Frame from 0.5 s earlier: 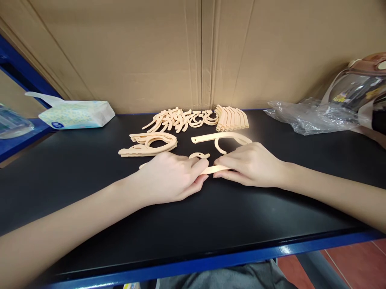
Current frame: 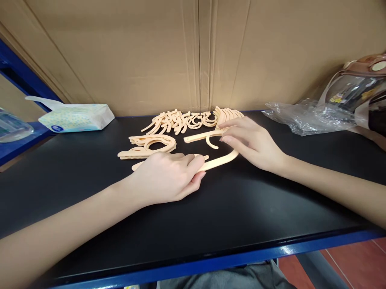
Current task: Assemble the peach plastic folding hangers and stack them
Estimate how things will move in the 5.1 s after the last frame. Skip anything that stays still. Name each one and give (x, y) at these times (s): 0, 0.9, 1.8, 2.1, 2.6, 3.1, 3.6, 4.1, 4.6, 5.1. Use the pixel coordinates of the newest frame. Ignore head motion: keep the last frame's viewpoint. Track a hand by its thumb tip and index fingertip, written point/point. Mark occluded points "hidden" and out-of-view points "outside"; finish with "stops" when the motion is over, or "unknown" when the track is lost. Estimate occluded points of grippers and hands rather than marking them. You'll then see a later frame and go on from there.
peach folding hanger: (222, 156) (227, 166) (225, 164) (226, 166) (219, 163) (223, 166) (223, 175) (220, 192) (212, 194) (204, 176)
small peach hanger end piece: (204, 157) (204, 157) (204, 157) (204, 157) (204, 157) (204, 157) (204, 157) (204, 157) (197, 153) (203, 151)
left hand: (199, 169)/(190, 173) (199, 169)/(213, 169) (209, 187)/(208, 182) (206, 180)/(208, 183) (199, 172)/(211, 175) (202, 165)/(203, 157) (206, 171)/(210, 159) (210, 183)/(205, 175) (208, 181)/(215, 183) (201, 168)/(205, 171)
right hand: (226, 139)/(223, 144) (231, 139)/(220, 141) (225, 141)/(221, 147) (226, 145)/(226, 142) (226, 157)/(219, 150) (224, 157)/(210, 146) (218, 168)/(207, 152) (219, 185)/(207, 168) (223, 152)/(205, 156) (222, 155)/(219, 157)

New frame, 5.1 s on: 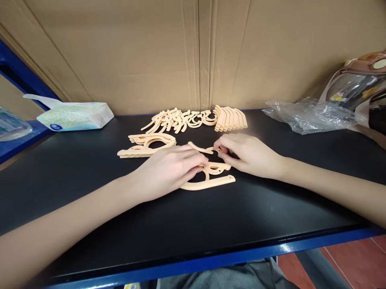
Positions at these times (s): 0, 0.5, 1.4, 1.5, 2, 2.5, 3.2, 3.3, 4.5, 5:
peach folding hanger: (204, 175) (194, 167) (196, 165) (196, 165) (201, 168) (205, 158) (205, 159) (205, 160) (207, 162) (209, 165)
small peach hanger end piece: (203, 149) (223, 145) (230, 158) (230, 158) (228, 146) (226, 147) (230, 152) (231, 153) (229, 158) (232, 162)
left hand: (201, 167)/(205, 170) (195, 157)/(197, 159) (203, 166)/(203, 166) (205, 168)/(205, 163) (209, 180)/(202, 177) (206, 163)/(196, 169) (206, 169)/(200, 173) (206, 170)/(201, 173) (208, 173)/(204, 176) (208, 175)/(205, 177)
right hand: (222, 154)/(219, 156) (234, 157)/(230, 161) (221, 165)/(231, 159) (221, 164)/(230, 159) (222, 152)/(230, 153) (228, 144)/(237, 157) (220, 159)/(237, 163) (221, 159)/(238, 163) (222, 163)/(234, 161) (224, 166)/(235, 163)

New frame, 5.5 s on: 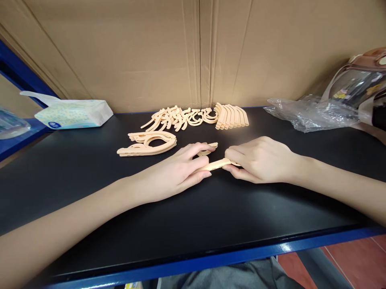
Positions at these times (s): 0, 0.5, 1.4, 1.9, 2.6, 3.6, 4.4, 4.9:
peach folding hanger: (210, 164) (195, 164) (198, 164) (201, 173) (205, 160) (218, 167) (214, 169) (213, 161)
small peach hanger end piece: (235, 163) (238, 169) (223, 157) (213, 177) hidden hidden hidden hidden
left hand: (209, 174)/(207, 178) (193, 161)/(205, 150) (199, 164)/(209, 155) (201, 157)/(205, 153) (195, 155)/(209, 151) (196, 171)/(211, 157) (209, 187)/(204, 171) (206, 176)/(207, 153)
right hand: (226, 163)/(238, 164) (228, 178)/(233, 176) (220, 166)/(224, 156) (220, 202)/(218, 184) (228, 155)/(212, 148) (225, 146)/(223, 147) (219, 154)/(212, 150) (224, 138)/(221, 143)

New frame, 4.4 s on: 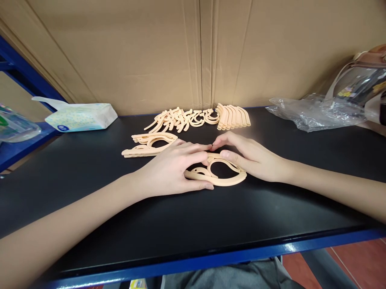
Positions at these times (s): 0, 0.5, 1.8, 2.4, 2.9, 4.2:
peach folding hanger: (216, 169) (215, 161) (215, 151) (172, 125) (149, 136) (152, 139)
left hand: (211, 187)/(206, 171) (208, 176)/(209, 153) (206, 167)/(210, 141) (172, 143)/(171, 108) (141, 147)/(147, 126) (146, 149)/(152, 131)
right hand: (221, 154)/(214, 150) (226, 138)/(222, 143) (221, 145)/(229, 154) (232, 125)/(226, 147) (221, 156)/(223, 162) (223, 161)/(221, 162)

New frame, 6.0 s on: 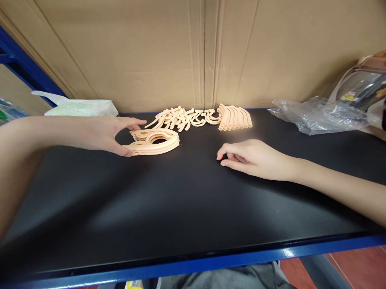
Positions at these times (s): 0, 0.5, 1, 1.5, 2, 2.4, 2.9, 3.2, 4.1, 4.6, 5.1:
pair of peach hanger arms: hidden hidden hidden hidden hidden (247, 116) (247, 116) (246, 117) (220, 122) (213, 138) (210, 136)
left hand: (134, 149)/(142, 124) (134, 149)/(141, 124) (131, 151)/(143, 118) (129, 148)/(143, 118) (143, 149)/(144, 106) (204, 173)/(213, 152) (203, 178)/(214, 168) (202, 176)/(214, 168) (204, 159)/(214, 146) (198, 148)/(203, 148) (196, 154)/(203, 145)
right hand: (224, 163)/(222, 164) (224, 163)/(222, 163) (224, 163)/(222, 163) (224, 163)/(222, 163) (223, 163)/(221, 163) (222, 162)/(219, 163) (253, 117)/(248, 122) (250, 119)/(245, 123) (240, 128)/(242, 125) (230, 149)/(232, 150) (224, 148)/(221, 147)

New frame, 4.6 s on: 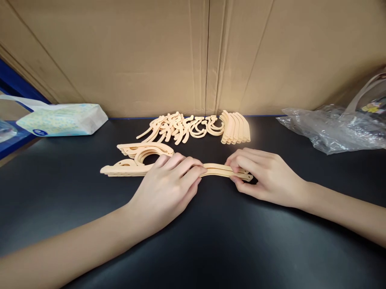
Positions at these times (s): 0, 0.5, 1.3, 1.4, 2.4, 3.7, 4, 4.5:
pair of peach hanger arms: (218, 170) (214, 167) (204, 161) (207, 164) (222, 181) (218, 170) (217, 169) (217, 183)
left hand: (198, 175)/(204, 173) (196, 185)/(205, 170) (194, 183)/(200, 171) (199, 184)/(203, 172) (206, 187)/(207, 170) (152, 132)/(148, 129) (154, 132)/(149, 131) (154, 130)/(145, 135)
right hand: (237, 175)/(241, 178) (231, 174)/(227, 172) (225, 172)/(218, 167) (226, 173)/(221, 168) (234, 175)/(223, 167) (234, 172)/(224, 166) (234, 172)/(224, 167) (235, 186)/(220, 178)

